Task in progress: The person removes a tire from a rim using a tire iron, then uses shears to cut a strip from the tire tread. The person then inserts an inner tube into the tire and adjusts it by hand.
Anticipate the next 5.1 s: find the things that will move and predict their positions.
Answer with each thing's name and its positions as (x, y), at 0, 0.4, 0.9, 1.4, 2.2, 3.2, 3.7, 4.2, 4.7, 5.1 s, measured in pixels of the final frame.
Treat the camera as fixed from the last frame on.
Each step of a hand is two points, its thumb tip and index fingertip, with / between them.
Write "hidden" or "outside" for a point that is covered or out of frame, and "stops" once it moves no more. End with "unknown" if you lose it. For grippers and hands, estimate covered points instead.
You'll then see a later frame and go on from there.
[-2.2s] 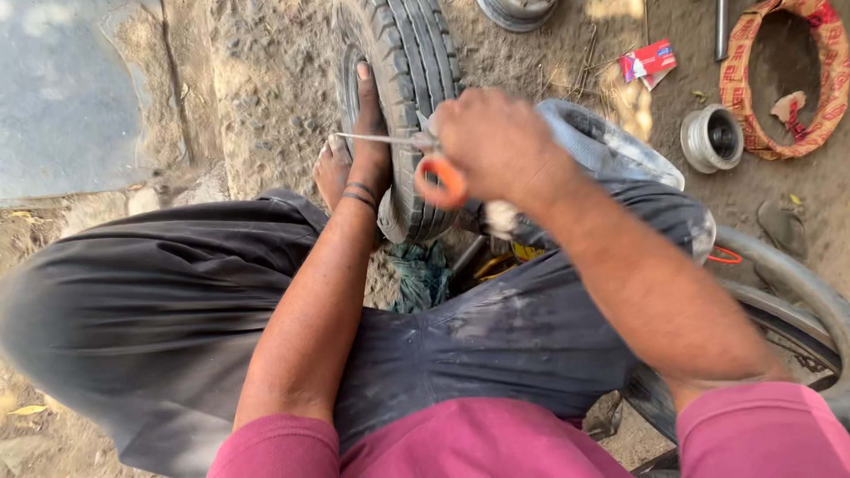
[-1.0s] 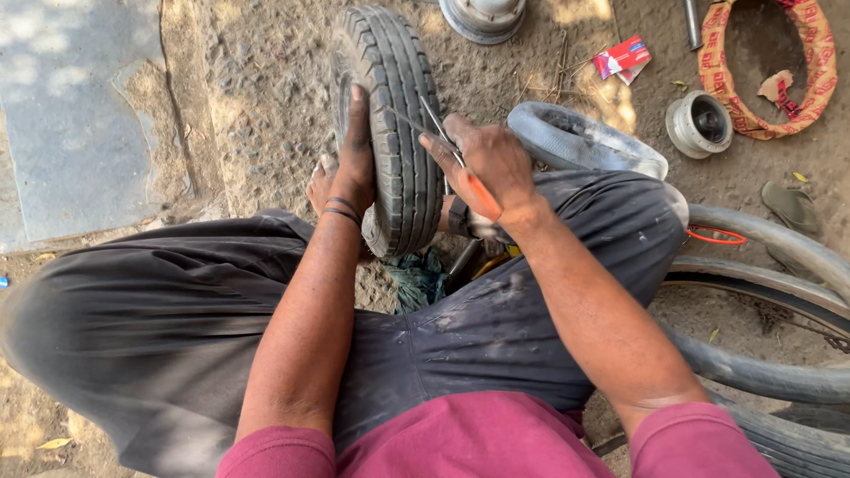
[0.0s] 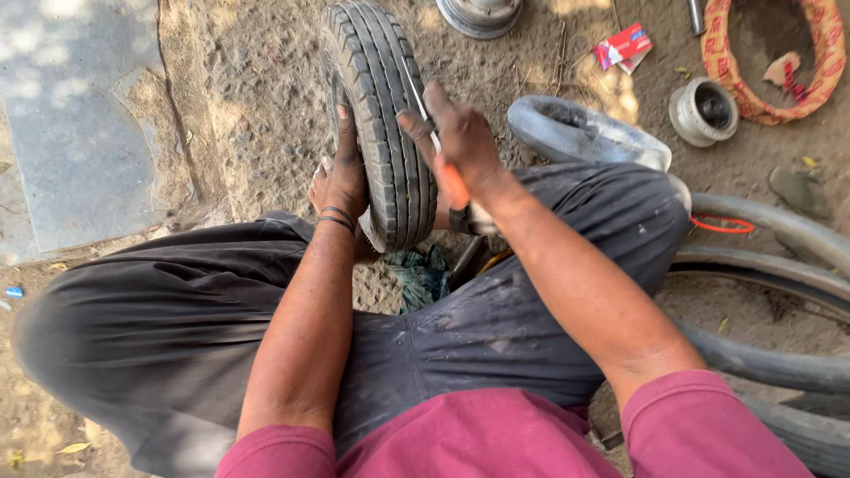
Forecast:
small black treaded tire: (384, 122) (372, 138) (366, 130) (376, 134) (366, 129) (373, 149) (373, 138) (364, 137) (365, 131) (354, 128)
orange-handled scissors: (437, 146) (432, 175) (403, 151) (429, 189) (392, 184) (459, 151) (448, 170) (428, 203) (433, 185) (413, 207)
left hand: (350, 117)/(357, 141) (329, 122)/(369, 125) (324, 128)/(357, 135) (330, 112)/(375, 114) (329, 121)/(371, 121) (323, 139)/(363, 133) (312, 106)/(354, 94) (303, 112)/(347, 100) stops
right hand: (402, 124)/(428, 123) (399, 162)/(436, 157) (379, 125)/(410, 122) (404, 186)/(434, 172) (375, 158)/(408, 155) (416, 136)/(413, 116) (415, 158)/(405, 143) (412, 184)/(397, 158) (395, 169)/(390, 149) (376, 176)/(394, 148)

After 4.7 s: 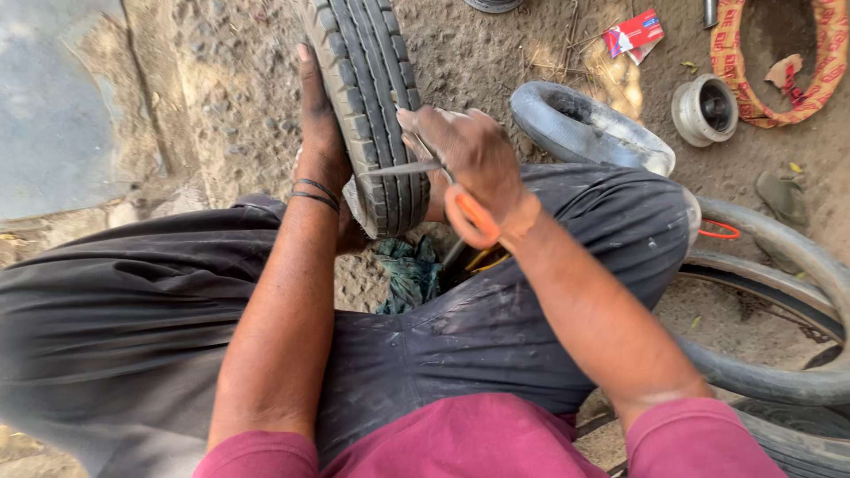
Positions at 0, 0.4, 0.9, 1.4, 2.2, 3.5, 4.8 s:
small black treaded tire: (369, 96) (357, 91) (357, 94) (353, 95) (354, 96) (358, 86) (343, 83)
orange-handled scissors: (445, 173) (421, 196) (424, 169) (477, 159) (426, 171) (417, 163) (411, 154)
left hand: (301, 67)/(343, 55) (294, 63)/(349, 51) (294, 66)/(342, 56) (293, 83)/(345, 73) (293, 74)/(334, 65) (298, 69)/(336, 61) (283, 72)/(325, 57)
right hand: (403, 149)/(400, 126) (382, 156)/(405, 126) (416, 122)/(423, 87) (422, 144)/(414, 119) (401, 145)/(424, 126) (416, 146)/(432, 144) (382, 130)/(415, 124)

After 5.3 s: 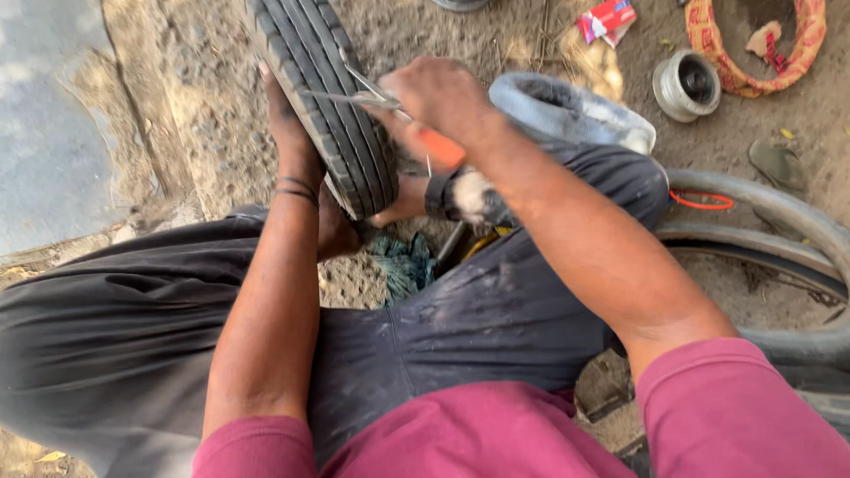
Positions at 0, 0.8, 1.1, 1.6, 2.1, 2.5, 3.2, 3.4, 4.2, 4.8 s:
small black treaded tire: (328, 86) (323, 82) (336, 107) (336, 102) (333, 108) (336, 106) (335, 100) (340, 106) (352, 117) (351, 121)
orange-handled scissors: (402, 114) (430, 77) (430, 82) (425, 101) (387, 139) (419, 126) (407, 121) (443, 102) (438, 114) (436, 106)
left hand: (264, 85)/(297, 70) (277, 90)/(319, 84) (270, 72)/(324, 64) (276, 74)/(328, 74) (270, 79)/(331, 71) (272, 78)/(333, 72) (281, 91)/(333, 82) (282, 88)/(327, 77) (277, 75)/(315, 59) (274, 86)/(315, 70)
right hand: (355, 118)/(395, 119) (396, 58)/(401, 66) (406, 80)/(401, 60) (392, 87)/(398, 93) (364, 112)/(370, 73) (377, 100)/(379, 88) (373, 78)/(379, 63) (405, 76)/(395, 61) (395, 102)/(401, 98) (387, 93)/(384, 69)

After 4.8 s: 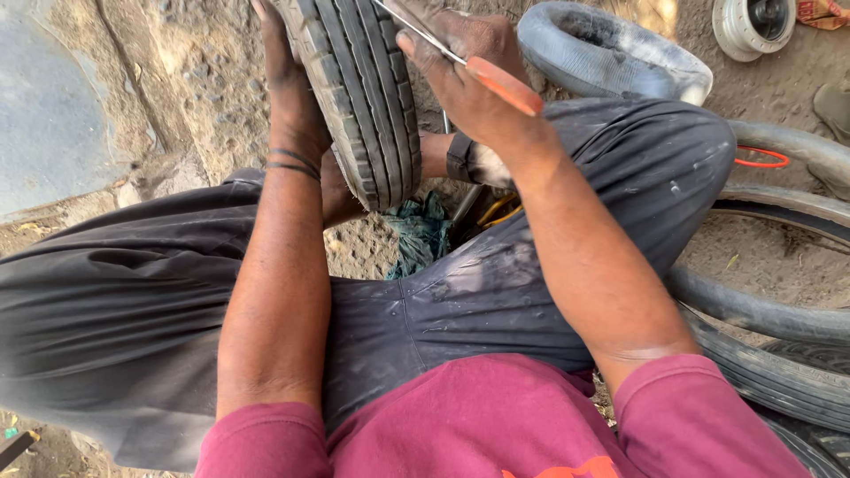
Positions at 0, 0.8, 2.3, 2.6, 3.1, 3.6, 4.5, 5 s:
small black treaded tire: (359, 69) (372, 67) (366, 75) (369, 73) (374, 75) stops
orange-handled scissors: (462, 61) (465, 59) (453, 52) (456, 47) (463, 43) (460, 44) (451, 43) (451, 43)
left hand: (262, 25)/(314, 1) (287, 32)/(321, 19) (284, 39)/(331, 19) (292, 35)/(336, 24) (301, 56)/(296, 79) (338, 64)/(324, 43) (283, 21)/(343, 16) (298, 28)/(342, 23)
right hand: (401, 44)/(397, 9) (406, 32)/(404, 10) (395, 24)/outside (398, 23)/(396, 23) (408, 22)/(406, 19) (408, 25)/(406, 19) (405, 6)/(402, 2) (408, 6)/(406, 8)

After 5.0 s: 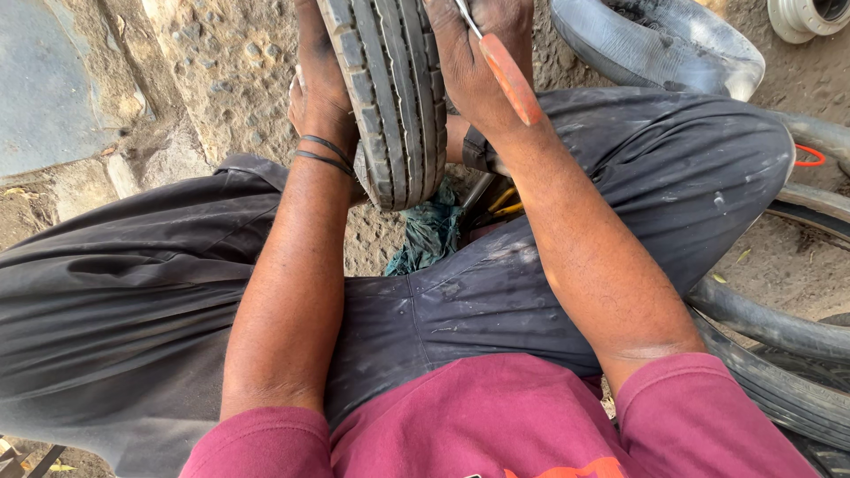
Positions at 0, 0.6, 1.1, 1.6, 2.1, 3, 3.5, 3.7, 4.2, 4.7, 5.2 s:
small black treaded tire: (386, 66) (386, 69) (384, 65) (385, 58) (411, 63) (390, 62) (401, 66) (398, 65) (384, 61) stops
orange-handled scissors: (483, 42) (531, 30) (483, 36) (501, 24) (538, 16) (519, 22) (520, 25) (493, 31) (493, 30) (487, 36) (488, 47)
left hand: (303, 10)/outside outside (303, 3)/outside (306, 4)/outside (328, 5)/outside (306, 14)/outside (321, 2)/outside (316, 13)/outside (362, 34)/outside (365, 36)/outside (302, 7)/outside
right hand: outside outside outside outside outside/(467, 4) outside outside/(463, 5) outside/(446, 20) (445, 7)/(435, 3) (439, 19)/outside outside

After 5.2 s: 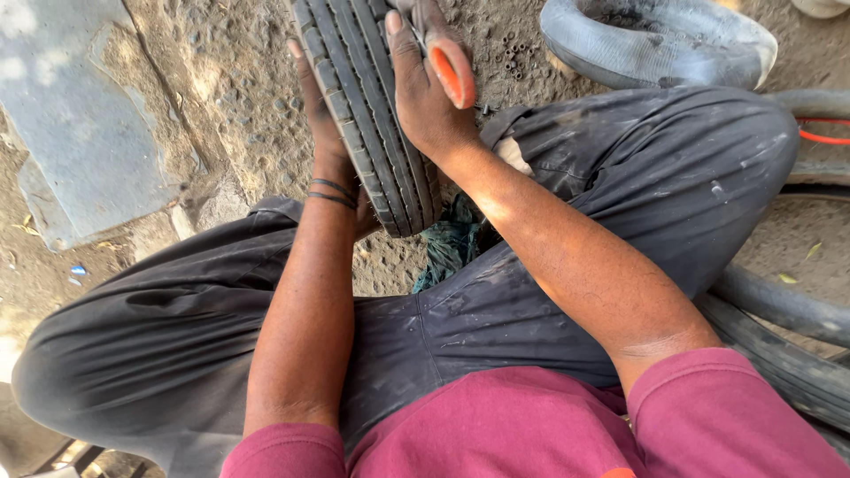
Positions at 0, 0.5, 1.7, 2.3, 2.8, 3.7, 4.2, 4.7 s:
small black treaded tire: (363, 88) (339, 91) (347, 101) (348, 88) (379, 86) (397, 85) (390, 99) (437, 114)
orange-handled scissors: (436, 56) (412, 97) (428, 70) (415, 74) (529, 29) (491, 128) (522, 79) (553, 106)
left hand: (291, 56)/(355, 34) (285, 44)/(290, 10) (262, 51)/(316, 28) (254, 35)/(332, 5) (367, 34)/(425, 39) (386, 70)/(438, 57) (372, 84)/(424, 65) (437, 98)/(464, 91)
right hand: (394, 20)/(381, 2) (379, 59)/(372, 26) (366, 56)/(362, 69) (356, 71)/(366, 73) (462, 35)/(477, 53) (461, 95)/(473, 97) (444, 44)/(471, 50) (493, 107)/(502, 86)

